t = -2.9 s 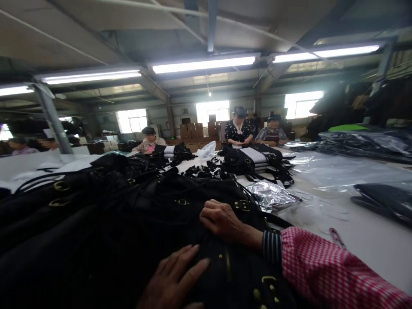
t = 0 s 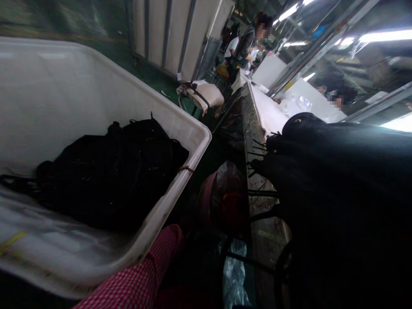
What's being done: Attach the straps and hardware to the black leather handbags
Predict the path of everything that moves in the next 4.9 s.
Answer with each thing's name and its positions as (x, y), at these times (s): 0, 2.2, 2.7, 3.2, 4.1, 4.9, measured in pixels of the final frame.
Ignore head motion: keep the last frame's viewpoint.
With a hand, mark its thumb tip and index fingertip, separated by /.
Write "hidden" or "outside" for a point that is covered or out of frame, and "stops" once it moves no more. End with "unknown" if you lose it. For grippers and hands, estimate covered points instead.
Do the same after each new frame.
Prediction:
stack of black leather handbags: (113, 176) hidden hidden outside (399, 237) (333, 171)

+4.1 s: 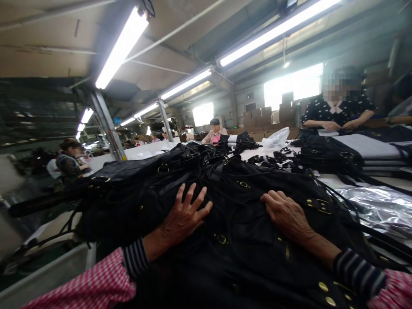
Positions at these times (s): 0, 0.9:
stack of black leather handbags: (138, 197) (135, 190)
left hand: (205, 218)/(211, 202) (188, 203)/(193, 196)

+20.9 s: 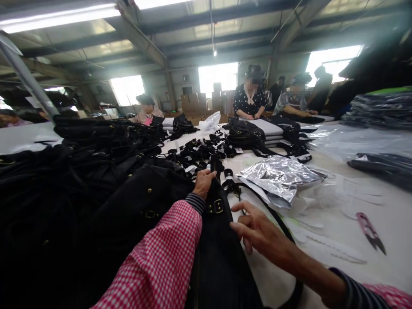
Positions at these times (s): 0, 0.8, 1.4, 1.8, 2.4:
black leather handbag with gold buckles: (187, 240) outside outside outside outside
left hand: (217, 169)/(217, 176) (224, 270)/(236, 274) (230, 272)/(246, 264) unknown
right hand: (230, 226)/(230, 218) (256, 304)/(254, 306) unknown

